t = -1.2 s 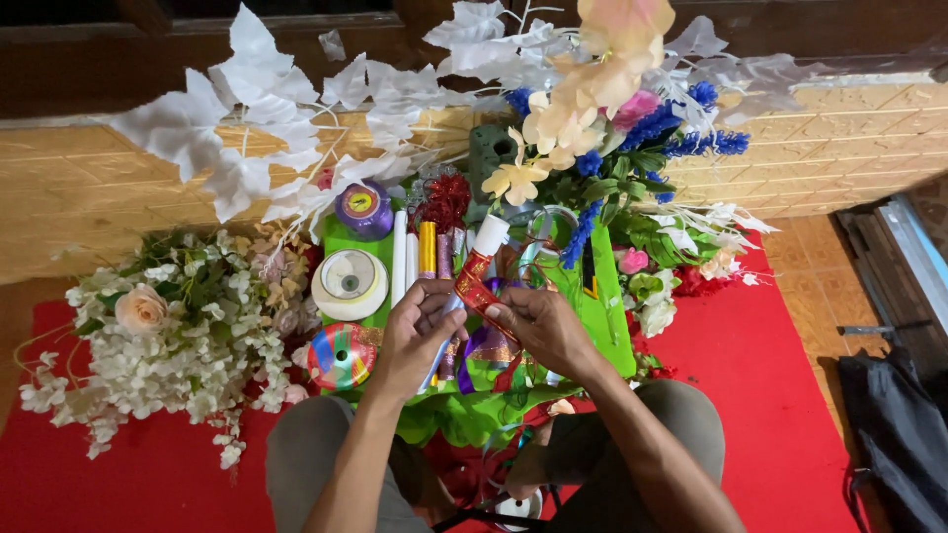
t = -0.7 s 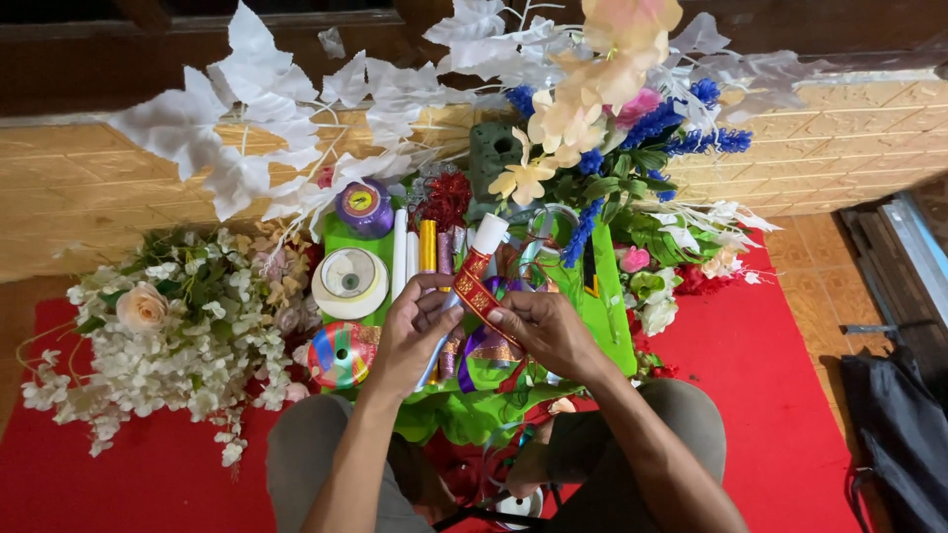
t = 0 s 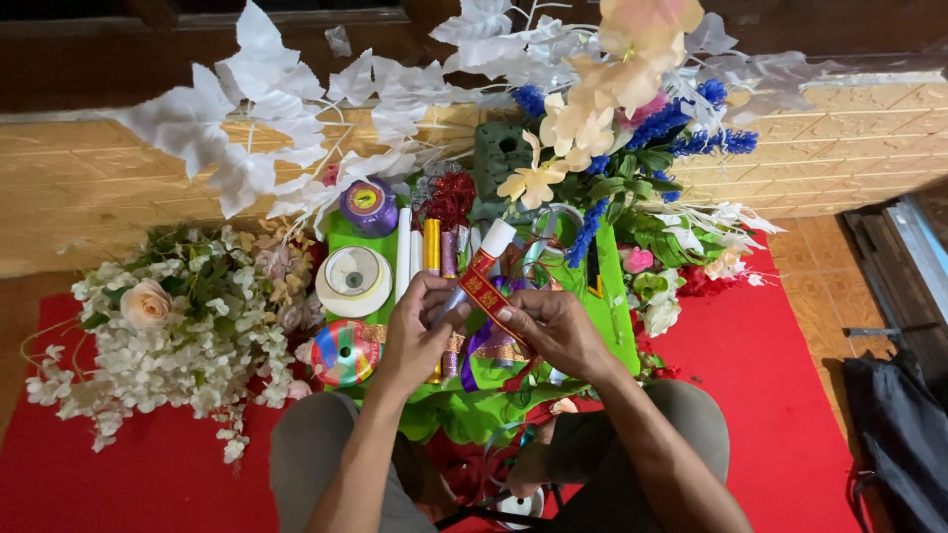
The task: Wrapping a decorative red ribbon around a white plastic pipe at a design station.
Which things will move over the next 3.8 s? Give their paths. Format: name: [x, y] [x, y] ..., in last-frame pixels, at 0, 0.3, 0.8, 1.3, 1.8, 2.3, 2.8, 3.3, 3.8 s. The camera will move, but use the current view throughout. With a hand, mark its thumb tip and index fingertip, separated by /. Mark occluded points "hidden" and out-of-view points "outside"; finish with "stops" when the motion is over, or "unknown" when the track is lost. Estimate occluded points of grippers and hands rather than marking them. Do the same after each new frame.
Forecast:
white plastic pipe: [461, 296] [458, 296] [459, 311] [465, 313] [469, 316] [478, 311] [475, 301] stops
left hand: [469, 311]/[459, 289] [463, 309]/[455, 288] [470, 329]/[453, 302] [478, 327]/[471, 301] [473, 329]/[476, 308] [469, 317]/[484, 305] [482, 311]/[480, 286] [477, 308]/[475, 286] [474, 310]/[471, 289]

